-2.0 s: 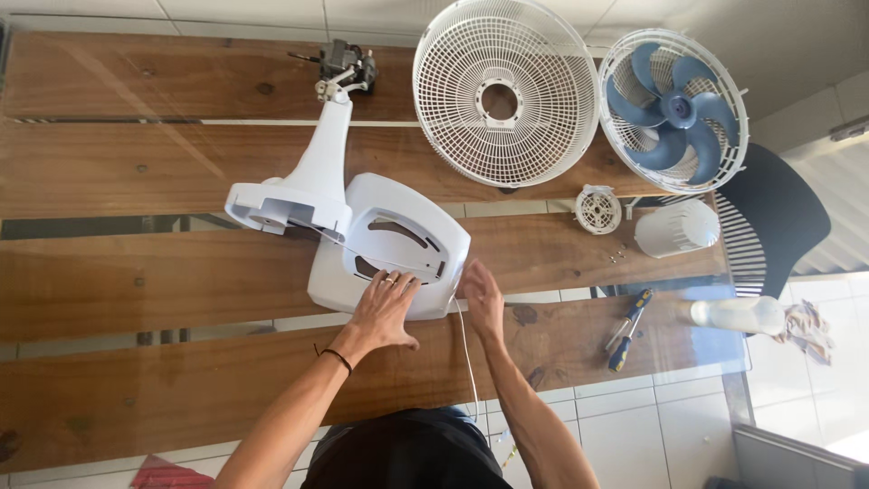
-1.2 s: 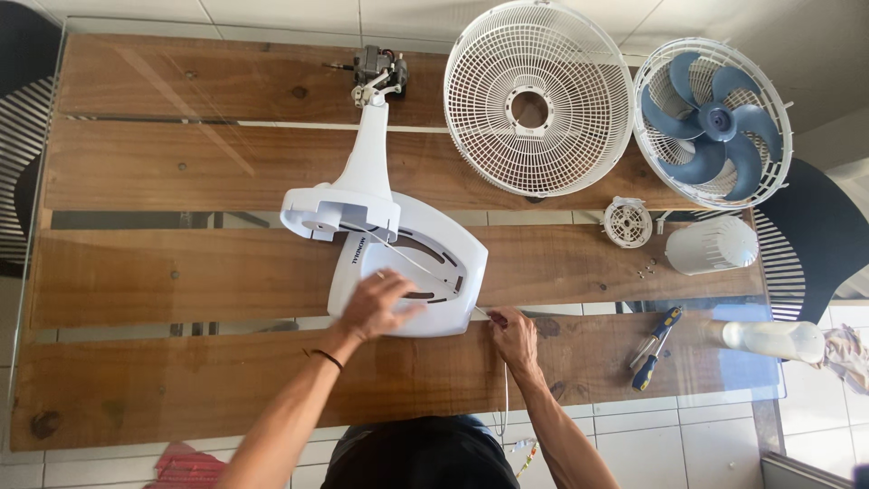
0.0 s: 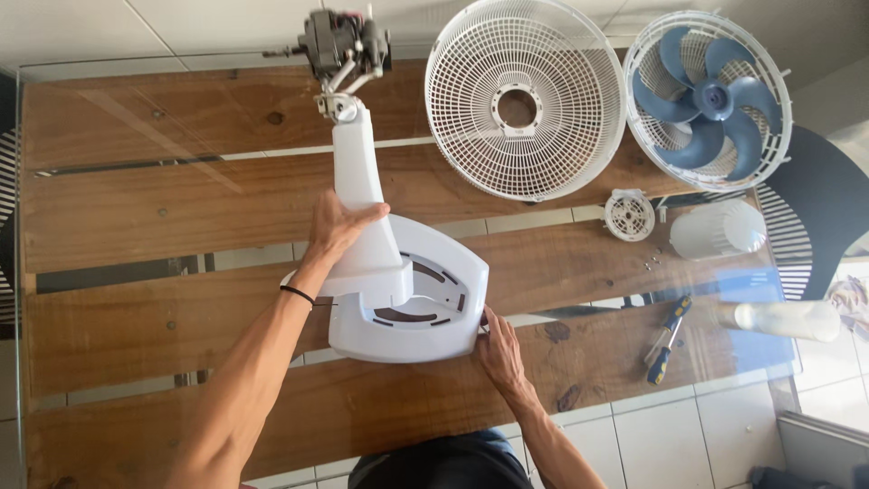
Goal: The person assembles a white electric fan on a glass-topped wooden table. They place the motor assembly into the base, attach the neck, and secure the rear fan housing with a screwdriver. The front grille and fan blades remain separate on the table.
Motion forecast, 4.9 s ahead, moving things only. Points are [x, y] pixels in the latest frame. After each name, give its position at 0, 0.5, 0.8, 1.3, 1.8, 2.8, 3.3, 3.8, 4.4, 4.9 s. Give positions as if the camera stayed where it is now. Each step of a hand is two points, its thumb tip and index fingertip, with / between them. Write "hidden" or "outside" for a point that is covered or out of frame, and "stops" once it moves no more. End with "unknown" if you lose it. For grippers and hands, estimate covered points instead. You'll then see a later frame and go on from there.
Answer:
white fan neck with motor: [356, 160] [421, 212] [438, 233] [422, 264] [403, 257] [429, 273] [450, 289] [436, 282] [447, 285] [458, 295]
white power cord: [483, 330] [514, 367] [529, 373] [512, 356] outside stops
left hand: [387, 210]/[373, 210] [447, 269]/[426, 240] [461, 288]/[439, 251] [459, 300]/[443, 255] [458, 296]/[437, 255] [461, 301]/[445, 270] [470, 308]/[456, 276] [460, 304]/[440, 268] [466, 307]/[449, 272] [472, 314]/[457, 271]
right hand: [487, 338]/[485, 305] [523, 366]/[516, 345] [533, 369]/[529, 350] [494, 341]/[492, 332] [451, 342]/[451, 290] [449, 332]/[469, 279] [450, 340]/[473, 279] [447, 334]/[465, 274] [434, 339]/[458, 279] [441, 336]/[451, 289]

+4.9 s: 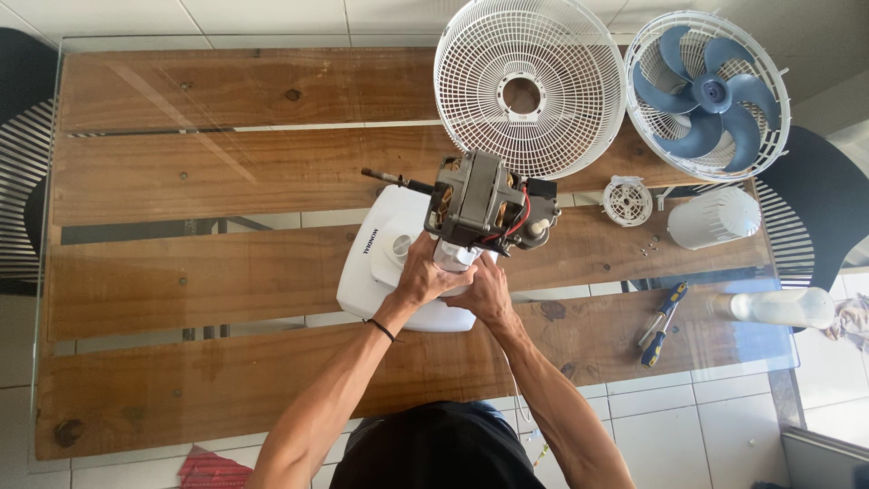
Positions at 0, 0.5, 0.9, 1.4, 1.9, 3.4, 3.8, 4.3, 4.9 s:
white fan neck with motor: [462, 244] [456, 231] [460, 244] [456, 243] [442, 237] [450, 233] [449, 231] [463, 231] [459, 241]
left hand: [474, 271]/[462, 229] [409, 289]/[437, 230] [447, 285]/[459, 232] [385, 296]/[421, 221] [383, 288]/[425, 220] [384, 285]/[417, 229] [384, 290]/[423, 227] [389, 282]/[427, 223] [388, 284]/[422, 225]
right hand: [444, 300]/[456, 255] [449, 302]/[464, 257] [448, 299]/[467, 263] [446, 297]/[461, 263] [445, 297]/[462, 252] [442, 296]/[463, 246] [439, 298]/[459, 246] [443, 293]/[457, 237] [445, 297]/[459, 251]

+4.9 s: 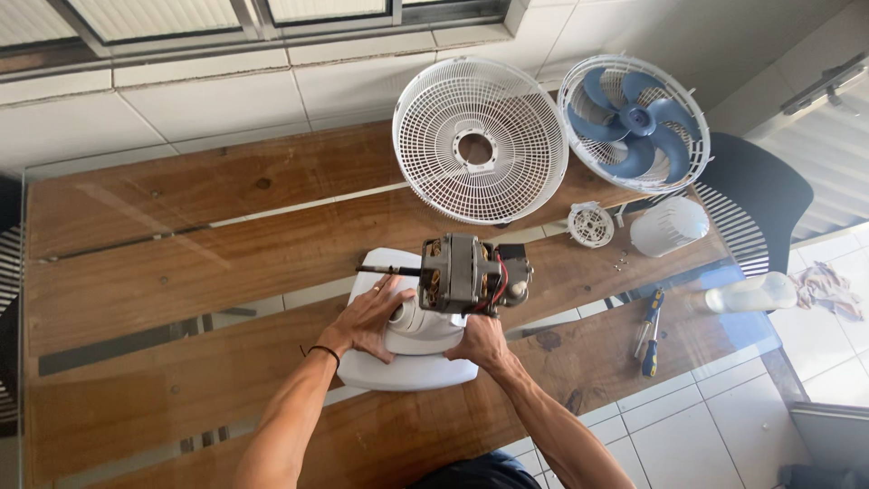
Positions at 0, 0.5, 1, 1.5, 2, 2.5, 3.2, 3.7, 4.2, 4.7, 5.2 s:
left hand: [389, 359]/[411, 295] [390, 364]/[411, 299] [391, 363]/[413, 297] [392, 366]/[414, 298] [392, 365]/[410, 292] [393, 366]/[413, 298] [391, 364]/[417, 295] [393, 366]/[412, 288] [386, 363]/[369, 304] stops
right hand: [448, 358]/[450, 310] [447, 361]/[452, 321] [448, 358]/[448, 315] [448, 361]/[450, 321] [450, 356]/[448, 312] [451, 358]/[449, 312] [450, 360]/[455, 316] [431, 347]/[439, 310] [422, 331]/[433, 299] [425, 329]/[439, 306] [424, 328]/[437, 309]

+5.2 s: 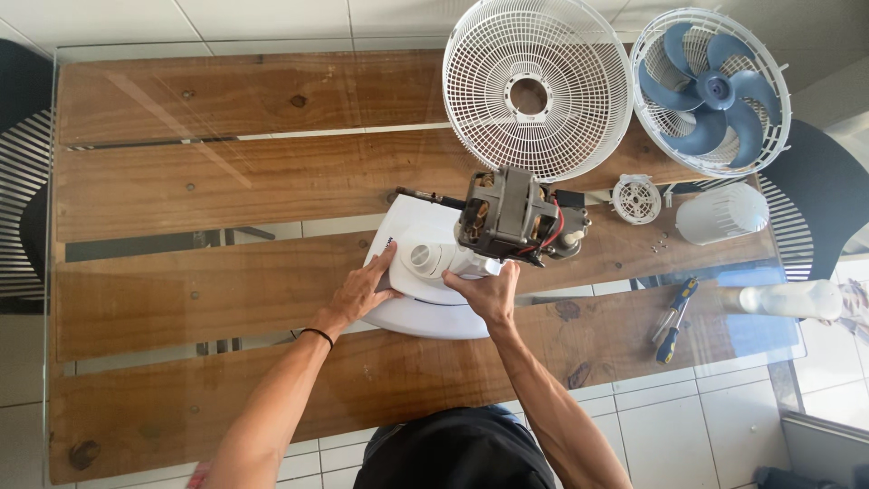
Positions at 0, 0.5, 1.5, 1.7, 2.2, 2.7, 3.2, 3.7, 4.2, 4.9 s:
white fan neck with motor: [483, 244] [482, 248] [477, 247] [454, 266] [476, 265] [460, 263] [460, 256] [460, 258] [463, 240] [468, 222]
white plastic fan base: [429, 269] [429, 269] [427, 266] [427, 261] [432, 262] [432, 272] [432, 268] [432, 270] [430, 257] [432, 251]
left hand: [402, 298]/[394, 241] [404, 298]/[397, 242] [413, 321]/[390, 239] [415, 339]/[393, 243] [417, 340]/[400, 243] [407, 306]/[429, 226] [404, 306]/[426, 221] [407, 306]/[426, 220] [410, 297]/[414, 214] [409, 288]/[406, 219]
right hand: [445, 273]/[460, 257] [446, 273]/[462, 258] [441, 274]/[456, 256] [441, 281]/[468, 254] [442, 288]/[451, 274] [469, 291]/[475, 264] [470, 306]/[472, 268] [469, 310]/[470, 262] [475, 288]/[474, 254] [482, 268]/[480, 241]

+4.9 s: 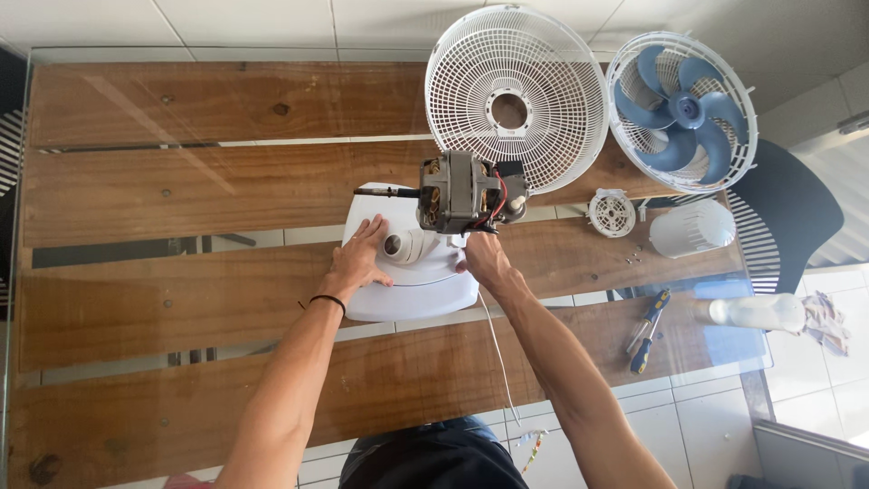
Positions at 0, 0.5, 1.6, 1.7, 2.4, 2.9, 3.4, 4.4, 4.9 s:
white fan neck with motor: [445, 225] [445, 234] [433, 232] [436, 229] [433, 223] [433, 223] [434, 221] [455, 241] [442, 232]
white plastic fan base: [410, 254] [403, 247] [401, 246] [404, 247] [406, 251] [406, 251] [406, 251] [432, 301] [548, 339]
left hand: [386, 290]/[385, 221] [386, 286]/[382, 219] [383, 283]/[378, 216] [384, 282]/[378, 216] [422, 325]/[398, 275] [395, 316]/[402, 277] [471, 251]/[433, 219] [487, 254]/[467, 241] [498, 250]/[482, 247]
right hand: [460, 272]/[458, 246] [447, 251]/[445, 242] [448, 257]/[452, 238] [455, 266]/[461, 245] [452, 287]/[449, 267] [450, 290]/[448, 283] [455, 311]/[458, 269] [462, 337]/[483, 288] [488, 276]/[501, 242]

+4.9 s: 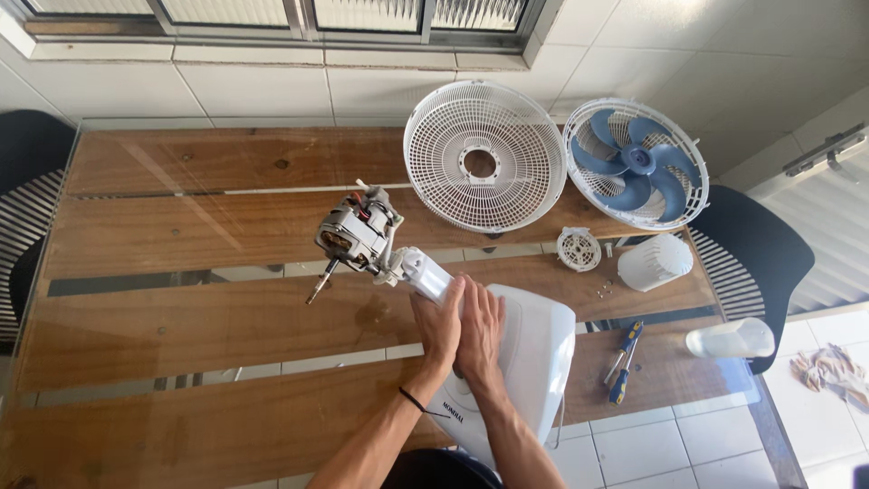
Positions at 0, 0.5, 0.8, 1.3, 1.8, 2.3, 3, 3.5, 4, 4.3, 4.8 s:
white fan neck with motor: [414, 268] [413, 299] [417, 315] [413, 319] [419, 312] [417, 310] [417, 311] [410, 309] stops
white plastic fan base: [511, 369] [559, 351] [548, 330] [527, 314] [532, 299] [528, 295] [530, 295] stops
left hand: [460, 281]/[449, 281] [428, 303]/[427, 295] [420, 308]/[423, 308] [415, 311]/[418, 315] [401, 342]/[404, 347] [366, 334]/[335, 290] [363, 341]/[340, 294] [368, 331]/[326, 274] [456, 306]/[448, 260] [562, 294]/[561, 246] [604, 301]/[605, 260]
right hand: [453, 307]/[464, 275] [464, 342]/[443, 296] [458, 338]/[446, 303] [451, 331]/[437, 305] [452, 326]/[437, 297] [455, 322]/[432, 292] [443, 323]/[422, 293] [430, 330]/[411, 285] [433, 317]/[437, 267] [553, 314]/[580, 267] [593, 317]/[617, 280]

